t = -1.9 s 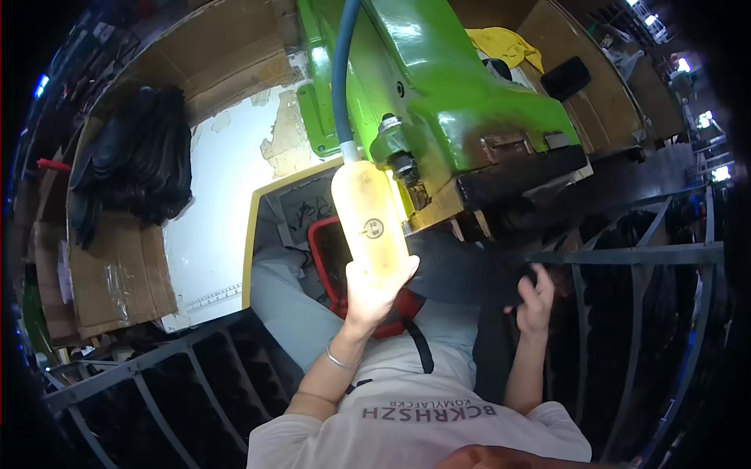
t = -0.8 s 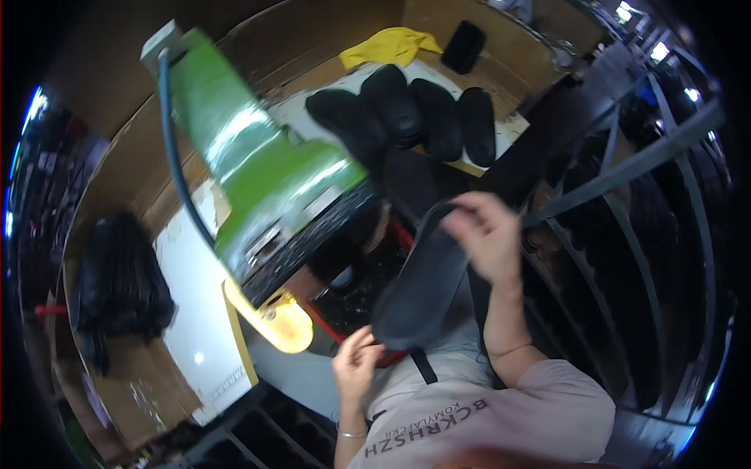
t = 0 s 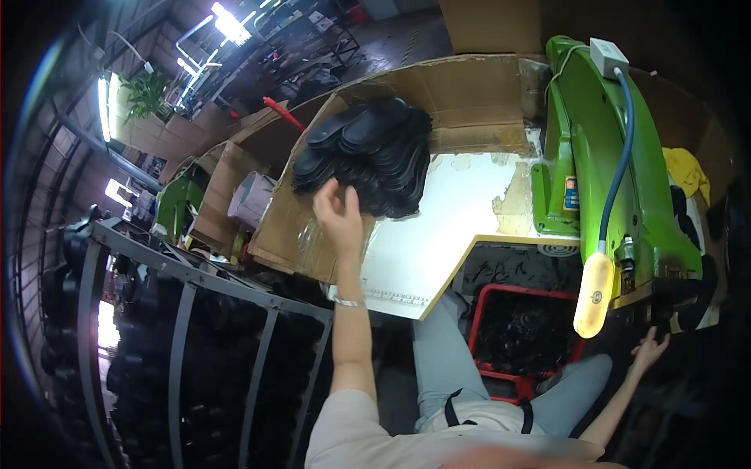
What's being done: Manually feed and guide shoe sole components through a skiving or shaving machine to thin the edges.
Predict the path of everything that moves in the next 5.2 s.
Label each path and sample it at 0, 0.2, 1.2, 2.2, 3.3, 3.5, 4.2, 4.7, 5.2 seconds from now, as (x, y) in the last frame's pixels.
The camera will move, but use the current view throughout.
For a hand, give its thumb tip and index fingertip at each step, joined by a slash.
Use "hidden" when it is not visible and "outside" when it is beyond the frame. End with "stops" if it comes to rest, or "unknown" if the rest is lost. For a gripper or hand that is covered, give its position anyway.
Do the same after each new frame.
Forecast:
black shoe sole: (366, 127) (360, 124) (570, 370) (588, 342) (547, 337) (531, 344) (576, 367) (596, 358) (577, 359)
left hand: (357, 190)/(341, 181) (356, 140)/(334, 143) (587, 344)/(580, 341) (544, 328)/(547, 312) (521, 322)/(522, 308) (486, 340)/(487, 329) (585, 335)/(583, 333) (568, 336)/(569, 321) (571, 339)/(572, 327)
right hand: (657, 330)/(670, 331) (629, 331)/(645, 329) (527, 398)/(541, 373) (637, 330)/(642, 310) (618, 329)/(636, 306) (585, 332)/(601, 307) (529, 409)/(538, 390) (637, 381)/(639, 364) (594, 373)/(599, 359)

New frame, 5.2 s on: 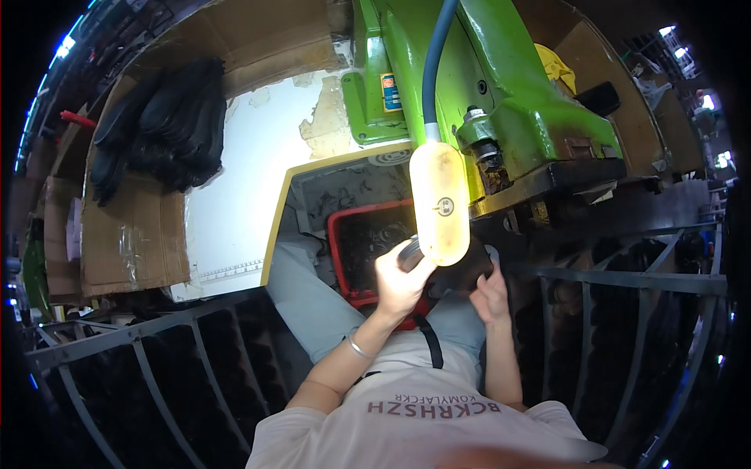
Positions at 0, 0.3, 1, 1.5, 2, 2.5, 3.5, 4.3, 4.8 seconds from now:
black shoe sole: (455, 269) (478, 269) (485, 266) (421, 276) (431, 288) (483, 269) (390, 270) (591, 166) hidden
left hand: (438, 253)/(433, 239) (464, 226)/(461, 230) (438, 248)/(439, 236) (373, 252)/(371, 239) (432, 295)/(425, 279) (458, 251)/(448, 237) (344, 294)/(334, 281) (457, 252)/(459, 247) (135, 139)/(109, 152)
right hand: (482, 275)/(481, 258) (478, 313)/(474, 295) (532, 287)/(532, 269) (495, 222)/(493, 207) (437, 241)/(445, 207) (517, 281)/(518, 269) (453, 237)/(456, 228) (570, 155)/(580, 158) (553, 174)/(565, 161)

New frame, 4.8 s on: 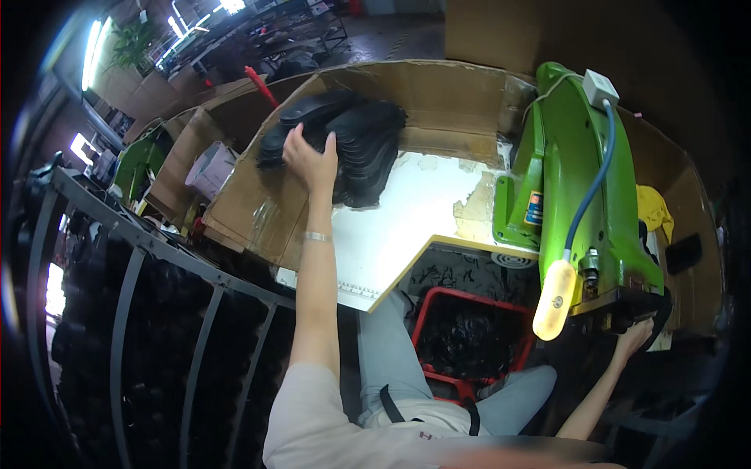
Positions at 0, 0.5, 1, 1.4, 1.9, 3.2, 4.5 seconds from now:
black shoe sole: (364, 120) (387, 141) (429, 274) (512, 355) (521, 378) (550, 359) (543, 378)
small stack of black shoe soles: (368, 132) (390, 153) (433, 211) stops
left hand: (330, 134)/(302, 128) (387, 189)/(374, 172) (395, 310)/(388, 302) (498, 361)/(501, 313) (536, 345)/(536, 342) (518, 335)/(521, 328) (528, 346)/(529, 337)
right hand: (634, 321)/(647, 311) (597, 342)/(607, 336) (525, 350)/(496, 339) (513, 387)/(525, 368) (481, 422)/(501, 394) (611, 340)/(622, 326) (550, 421)/(561, 403)

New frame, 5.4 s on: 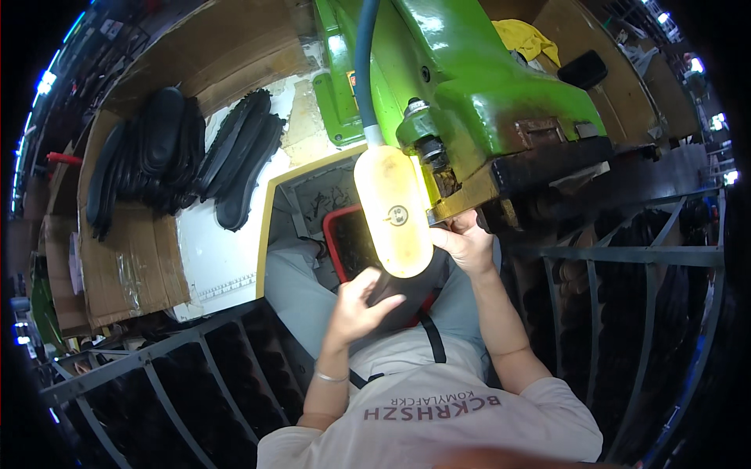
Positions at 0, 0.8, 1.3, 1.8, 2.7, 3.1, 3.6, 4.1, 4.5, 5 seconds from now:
black shoe sole: (413, 287) (480, 247) (370, 282) (400, 269) (581, 140) hidden hidden hidden hidden hidden
black shoe sole: (233, 142) (233, 142) (233, 142) (233, 142) (233, 142) (213, 150) (295, 283) (440, 278) (452, 275) (478, 242)
left hand: (400, 297)/(394, 281) (425, 247)/(416, 233) (318, 296)/(309, 289) (349, 296)/(337, 284) (236, 182)/(208, 170) (220, 181)/(199, 187) (296, 321)/(270, 324) (442, 270)/(432, 263) (426, 254)/(418, 243) (426, 246)/(416, 221)
right hand: (421, 235)/(426, 207) (541, 216)/(543, 203) (434, 232)/(436, 213) (461, 228)/(465, 221) (547, 141)/(560, 137) (492, 194)/(504, 183) (391, 267)/(404, 223) (423, 317)/(422, 299) (463, 317)/(459, 291) (540, 204)/(540, 180)

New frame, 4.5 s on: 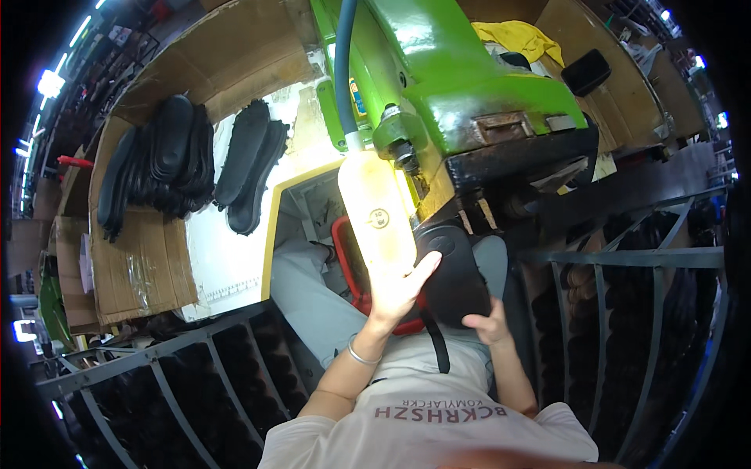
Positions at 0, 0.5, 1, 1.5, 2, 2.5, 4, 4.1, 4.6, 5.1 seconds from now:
black shoe sole: (453, 277) (478, 244) (381, 270) (434, 252) (382, 281) (443, 275) (462, 279) (468, 273) (457, 252) (469, 272)
left hand: (427, 256)/(420, 245) (427, 248)/(417, 223) (340, 275)/(333, 261) (382, 253)/(375, 238) (342, 296)/(335, 281) (426, 241)/(422, 245) (415, 251)/(411, 237) (407, 251)/(404, 237) (403, 251)/(393, 235) (443, 230)/(440, 237)
right hand: (466, 321)/(464, 294) (543, 205)/(543, 180) (463, 229)/(466, 196) (496, 208)/(502, 192) (439, 236)/(449, 197) (429, 323)/(432, 291) (488, 328)/(486, 302) (510, 305)/(512, 278) (491, 254)/(492, 234) (471, 316)/(463, 304)

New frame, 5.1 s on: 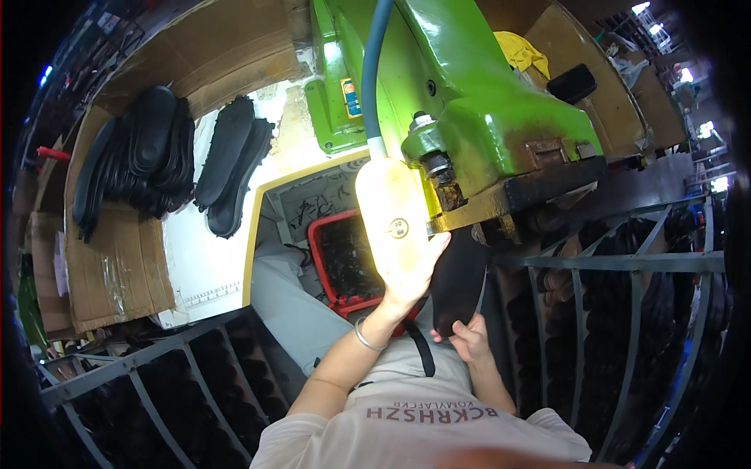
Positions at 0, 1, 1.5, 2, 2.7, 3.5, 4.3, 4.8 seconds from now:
black shoe sole: (459, 279) (466, 277) (451, 266) (460, 271) (465, 268) (375, 285) (435, 270) (455, 268)
left hand: (433, 236)/(429, 243) (413, 251)/(407, 241) (402, 257)/(389, 242) (421, 249)/(397, 226) (413, 252)/(399, 240) (330, 274)/(322, 258) (381, 286)/(369, 272) (439, 247)/(433, 238)
right hand: (457, 320)/(448, 309) (508, 296)/(501, 285) (480, 277)/(477, 260) (493, 289)/(489, 277) (509, 278)/(504, 263) (446, 241)/(447, 222) (500, 242)/(497, 228) (458, 307)/(443, 306)

